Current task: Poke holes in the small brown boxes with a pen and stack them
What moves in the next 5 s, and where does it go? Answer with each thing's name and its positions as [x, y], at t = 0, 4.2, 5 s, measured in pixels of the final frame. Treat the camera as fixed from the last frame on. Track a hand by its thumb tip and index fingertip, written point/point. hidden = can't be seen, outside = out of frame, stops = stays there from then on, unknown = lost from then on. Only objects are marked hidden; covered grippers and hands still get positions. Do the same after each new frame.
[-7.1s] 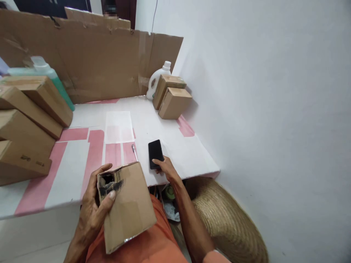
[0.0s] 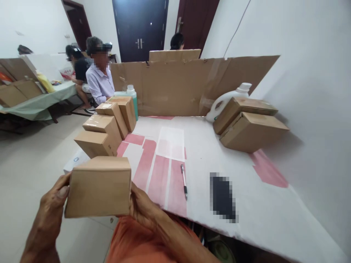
small brown box with black-marked corner: [100, 187] [94, 159] [94, 159]
small brown box with torn corner: [253, 132] [166, 148] [177, 155]
left hand: [69, 185]/[79, 173] [152, 162]/[149, 152] [168, 181]/[165, 157]

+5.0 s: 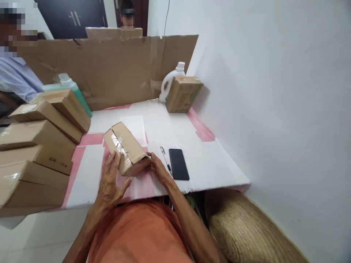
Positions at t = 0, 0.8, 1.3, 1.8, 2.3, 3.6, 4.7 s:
small brown box with torn corner: [126, 150] [121, 154] [123, 183] [131, 205] [127, 202] [124, 207] [126, 203]
clear pen with black grip: [166, 159] [166, 159] [166, 159] [166, 159] [166, 159] [166, 159] [169, 179]
left hand: [130, 175]/[120, 153] [102, 163]/[101, 154] [112, 166]/[111, 155] [132, 181]/[126, 165] [127, 182]/[124, 170] [125, 180]/[122, 174] [122, 175]/[122, 169]
right hand: [151, 152]/[143, 156] [142, 147]/[140, 137] [146, 183]/[139, 168] [144, 182]/[139, 163] [136, 177]/[132, 166] [136, 184]/[131, 163] [166, 171]/[162, 171]

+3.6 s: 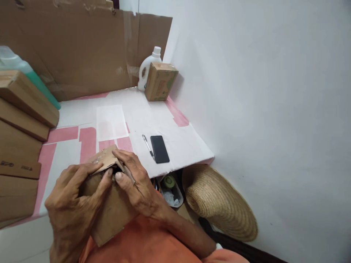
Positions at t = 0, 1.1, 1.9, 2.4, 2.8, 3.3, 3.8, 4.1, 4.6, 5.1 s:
small brown box with torn corner: [109, 199] [110, 195] [115, 194] [115, 193] [116, 191] [115, 196] [115, 198] [115, 199] [119, 197] [103, 215]
black smartphone: [160, 149] [160, 149] [160, 149] [160, 149] [160, 149] [160, 149] [159, 149] [159, 149] [177, 157] hidden
clear pen with black grip: [148, 147] [154, 160] [140, 173] [135, 174] hidden [135, 147] [133, 152] stops
left hand: [107, 172]/[102, 166] [103, 167]/[103, 161] [103, 166]/[112, 160] [101, 164]/[108, 159] [102, 163]/[109, 159] [99, 167]/[106, 160] [100, 168]/[105, 161] [100, 168]/[106, 161] [101, 165]/[107, 160] [99, 167]/[98, 184]
right hand: [119, 173]/[112, 153] [149, 155]/[145, 155] [123, 169]/[118, 169] [127, 173]/[124, 178] [145, 163]/[144, 167] [134, 156]/[138, 158] [156, 153]/[165, 147] [155, 152]/[161, 151] [168, 159]/[149, 159] [163, 172]/[111, 202]

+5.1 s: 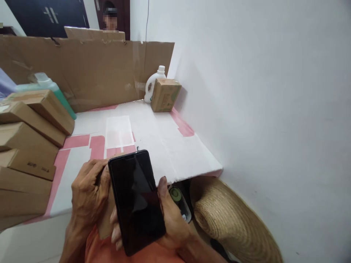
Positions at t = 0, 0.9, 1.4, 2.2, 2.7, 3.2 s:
small brown box with torn corner: [107, 212] [109, 205] [118, 198] [106, 167] [111, 171] [86, 156]
black smartphone: hidden [137, 193] [163, 154] stops
left hand: [106, 168]/[105, 183] [106, 168]/[112, 166] [105, 166]/[109, 162] [71, 142]/[83, 136] [86, 181]/[94, 177] [58, 176]/[65, 170]
right hand: [161, 174]/[115, 199] [158, 172]/[123, 196] [169, 148]/[159, 155] [160, 157]/[162, 152] [124, 182]/[126, 168] [108, 132]/[103, 146]

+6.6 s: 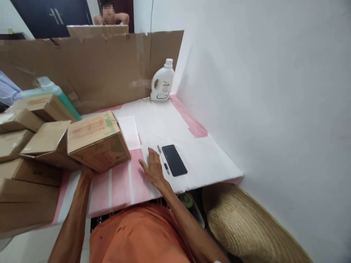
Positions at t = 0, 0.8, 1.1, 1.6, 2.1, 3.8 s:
brown box with green print: [99, 141] [95, 179] [102, 178] [81, 177] hidden hidden
left hand: [94, 148]/[94, 145] [94, 194]/[92, 172] [87, 190]/[80, 162] [71, 175]/[67, 163] [75, 200]/[87, 168] [118, 232]/[109, 192]

